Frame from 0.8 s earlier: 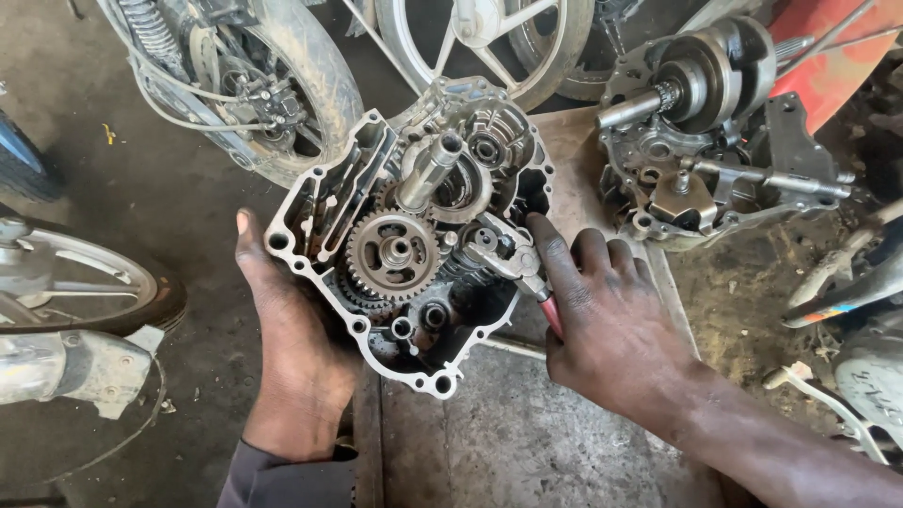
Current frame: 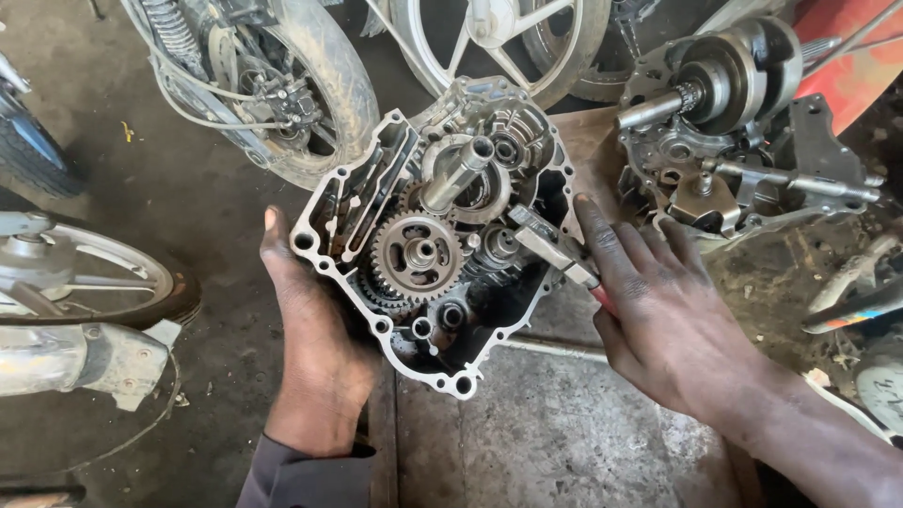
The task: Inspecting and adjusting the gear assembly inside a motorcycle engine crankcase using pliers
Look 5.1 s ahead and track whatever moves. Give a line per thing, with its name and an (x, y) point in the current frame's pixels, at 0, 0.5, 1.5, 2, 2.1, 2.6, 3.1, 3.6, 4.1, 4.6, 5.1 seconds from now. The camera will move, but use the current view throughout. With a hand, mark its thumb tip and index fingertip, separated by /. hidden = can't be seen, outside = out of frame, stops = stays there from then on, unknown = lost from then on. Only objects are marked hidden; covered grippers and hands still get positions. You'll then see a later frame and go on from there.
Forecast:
open crankcase half with gears: (432, 237) (431, 236) (425, 236) (430, 237) (432, 236) (437, 237) (430, 237) (433, 236) (440, 236) (450, 237) (451, 236)
red-handled pliers: (598, 291) (581, 278) (570, 302) (603, 257) (616, 253) (555, 285) (542, 289) (559, 277) (614, 285) (620, 376) (620, 376)
left hand: (273, 208)/(367, 167) (270, 208)/(363, 167) (268, 203)/(366, 166) (271, 205)/(368, 169) (271, 203)/(367, 169) (269, 203)/(367, 171) (263, 205)/(365, 177) (270, 203)/(369, 177) (279, 205)/(368, 180) (291, 206)/(381, 180) (292, 210)/(377, 180)
right hand: (601, 313)/(580, 203) (583, 290)/(568, 222) (576, 302)/(544, 250) (606, 265)/(597, 208) (602, 268)/(590, 207) (556, 304)/(539, 234) (550, 308)/(524, 226) (571, 286)/(542, 215) (592, 295)/(626, 286) (507, 301)/(494, 229) (496, 289)/(509, 226)

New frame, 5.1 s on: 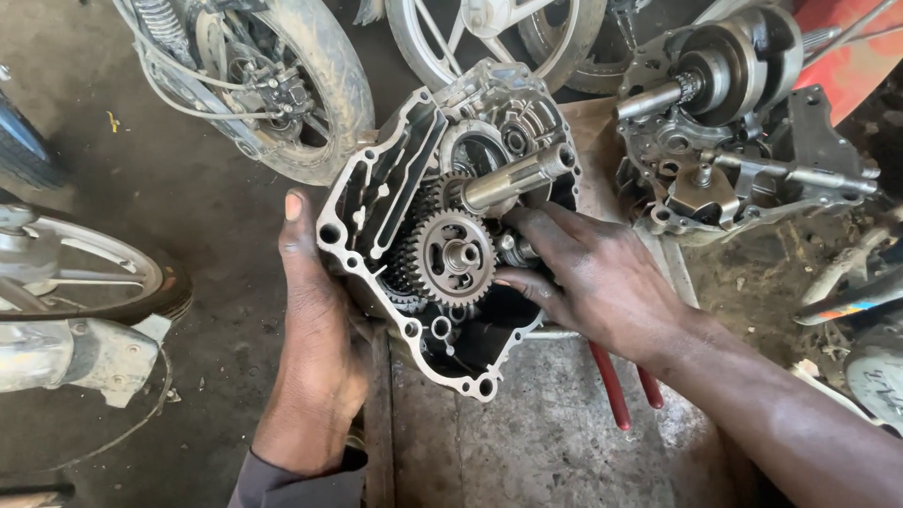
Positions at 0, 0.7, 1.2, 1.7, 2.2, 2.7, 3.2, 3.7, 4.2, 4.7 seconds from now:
open crankcase half with gears: (450, 230) (455, 233) (449, 231) (456, 236) (457, 238) (459, 239) (469, 229) (485, 230) (485, 229) (481, 220)
left hand: (288, 202)/(375, 173) (328, 259)/(367, 232) (380, 297)/(375, 266) (391, 299)/(400, 289) (396, 287)/(391, 276) (396, 299)/(394, 293) (402, 251)/(408, 251) (401, 277)/(408, 268) (393, 264)/(405, 256) (362, 240)/(410, 225)
right hand: (496, 284)/(508, 220) (505, 285)/(510, 216) (510, 280)/(508, 218) (522, 286)/(520, 221) (522, 285)/(522, 222) (531, 286)/(526, 216) (622, 180)/(613, 157) (657, 197)/(649, 180) (661, 207)/(652, 191) (591, 262)/(619, 182)

